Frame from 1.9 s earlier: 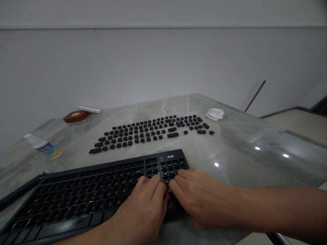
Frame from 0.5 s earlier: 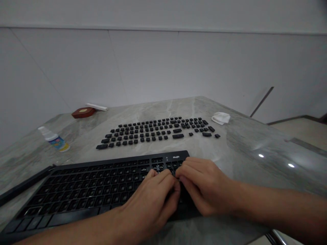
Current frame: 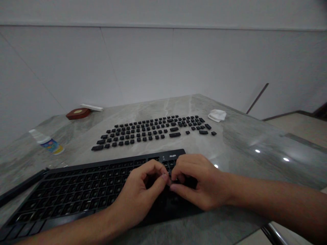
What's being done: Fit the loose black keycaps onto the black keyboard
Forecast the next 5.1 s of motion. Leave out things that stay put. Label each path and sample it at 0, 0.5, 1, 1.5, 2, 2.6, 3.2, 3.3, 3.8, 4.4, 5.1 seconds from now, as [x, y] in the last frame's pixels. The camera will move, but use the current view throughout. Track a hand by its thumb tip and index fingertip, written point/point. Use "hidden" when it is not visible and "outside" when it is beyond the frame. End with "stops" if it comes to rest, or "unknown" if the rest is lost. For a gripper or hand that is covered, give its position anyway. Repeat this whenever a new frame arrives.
thin metal stabilizer wire: [168, 179] [169, 173] [172, 184] [175, 193] stops
left hand: [167, 176]/[167, 182] [165, 172]/[166, 179] [163, 181]/[165, 191] [165, 192]/[169, 198] [165, 193]/[170, 200] [165, 193]/[171, 200] [168, 191]/[172, 202] [168, 191]/[173, 203] [169, 191]/[174, 202] [169, 191]/[173, 203] [167, 193]/[172, 205]
right hand: [173, 185]/[176, 185] [175, 173]/[175, 178] [181, 183]/[182, 189] [186, 193]/[186, 196] [189, 193]/[186, 198] [185, 195]/[187, 200] [187, 199]/[185, 201] [187, 198]/[186, 200] [188, 194]/[192, 199] [186, 195]/[186, 200] [185, 196]/[185, 199]

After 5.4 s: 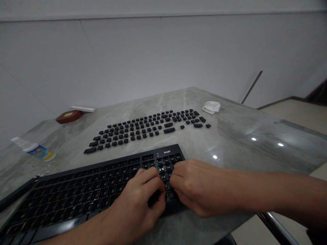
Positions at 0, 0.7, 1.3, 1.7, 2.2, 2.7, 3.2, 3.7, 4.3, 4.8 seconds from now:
left hand: [160, 188]/[166, 198] [161, 188]/[167, 200] [160, 199]/[169, 205] [161, 202]/[169, 208] [158, 195]/[168, 201] [160, 199]/[164, 208] [155, 188]/[166, 197] [158, 199]/[171, 203] [160, 199]/[170, 203] [162, 200]/[168, 202]
right hand: [179, 191]/[178, 193] [182, 195]/[178, 195] [184, 197]/[184, 197] [183, 199]/[187, 199] [180, 194]/[185, 196] [179, 200]/[184, 202] [177, 194]/[184, 199] [176, 182]/[177, 188] [176, 184]/[177, 189] [178, 189]/[186, 195]

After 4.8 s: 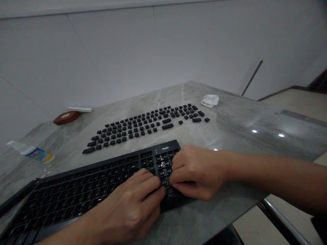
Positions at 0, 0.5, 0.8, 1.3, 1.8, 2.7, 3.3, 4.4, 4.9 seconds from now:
wide black keycap: [196, 120] [196, 120] [196, 120] [196, 120] [193, 120] [162, 183] [164, 188] [167, 195] [166, 195]
left hand: [160, 196]/[167, 198] [161, 199]/[171, 202] [155, 196]/[167, 198] [156, 196]/[167, 201] [153, 185]/[163, 192] [159, 186]/[161, 179] [163, 194]/[165, 186] [164, 195]/[168, 194] [161, 194]/[165, 196]
right hand: [177, 185]/[185, 190] [179, 189]/[187, 192] [179, 188]/[186, 192] [173, 173]/[177, 178] [192, 114]/[190, 118] [173, 179]/[171, 180] [172, 190]/[172, 189] [173, 200]/[181, 197] [173, 197]/[175, 197]

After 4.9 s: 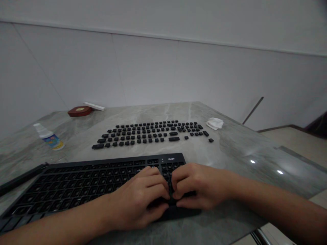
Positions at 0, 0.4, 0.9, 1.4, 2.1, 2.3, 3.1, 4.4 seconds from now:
left hand: [166, 201]/[169, 204] [167, 199]/[169, 203] [168, 202]/[171, 207] [166, 202]/[168, 205] [167, 203]/[169, 205] [168, 203]/[168, 209] [166, 205]/[164, 212] [160, 198]/[148, 217]
right hand: [178, 206]/[178, 207] [179, 205]/[184, 207] [180, 205]/[185, 208] [181, 207]/[183, 208] [181, 207]/[174, 202] [179, 208]/[176, 208] [184, 216]/[186, 209] [216, 129]/[216, 132]

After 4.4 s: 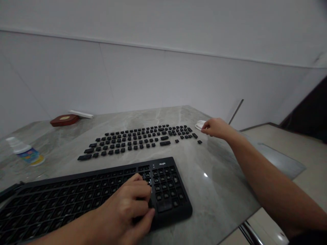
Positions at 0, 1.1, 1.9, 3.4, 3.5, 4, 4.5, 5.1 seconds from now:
small square black keycap: [200, 142] [180, 185] [173, 194] [173, 194] [173, 194] [174, 195] [175, 197] [175, 201]
left hand: [150, 206]/[138, 228] [153, 219]/[173, 208] [154, 216]/[174, 208] [154, 219]/[177, 210] [153, 219]/[178, 207] [153, 220]/[177, 210] [154, 220]/[179, 212] [155, 219]/[179, 212]
right hand: [204, 131]/[204, 134] [184, 193]/[182, 187] [175, 202]/[177, 201] [176, 203]/[177, 198] [176, 203]/[178, 198] [176, 204]/[178, 198] [178, 205]/[179, 201] [179, 213]/[175, 205]

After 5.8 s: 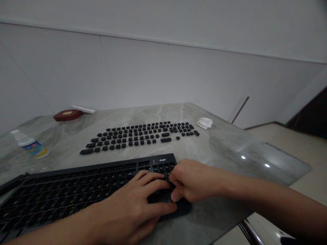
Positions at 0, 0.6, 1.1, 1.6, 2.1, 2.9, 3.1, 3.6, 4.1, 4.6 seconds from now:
long black keycap: [197, 133] [197, 133] [197, 133] [196, 138] [196, 144] [179, 179] [178, 179] [179, 181] [182, 184] [181, 187]
left hand: [152, 213]/[180, 209] [152, 214]/[177, 198] [147, 219]/[178, 198] [148, 220]/[178, 198] [151, 220]/[179, 198] [148, 219]/[179, 198] [152, 219]/[181, 202] [152, 219]/[183, 203] [152, 219]/[183, 202] [159, 227]/[184, 220]
right hand: [172, 203]/[180, 195] [173, 185]/[190, 176] [198, 123]/[198, 125] unknown

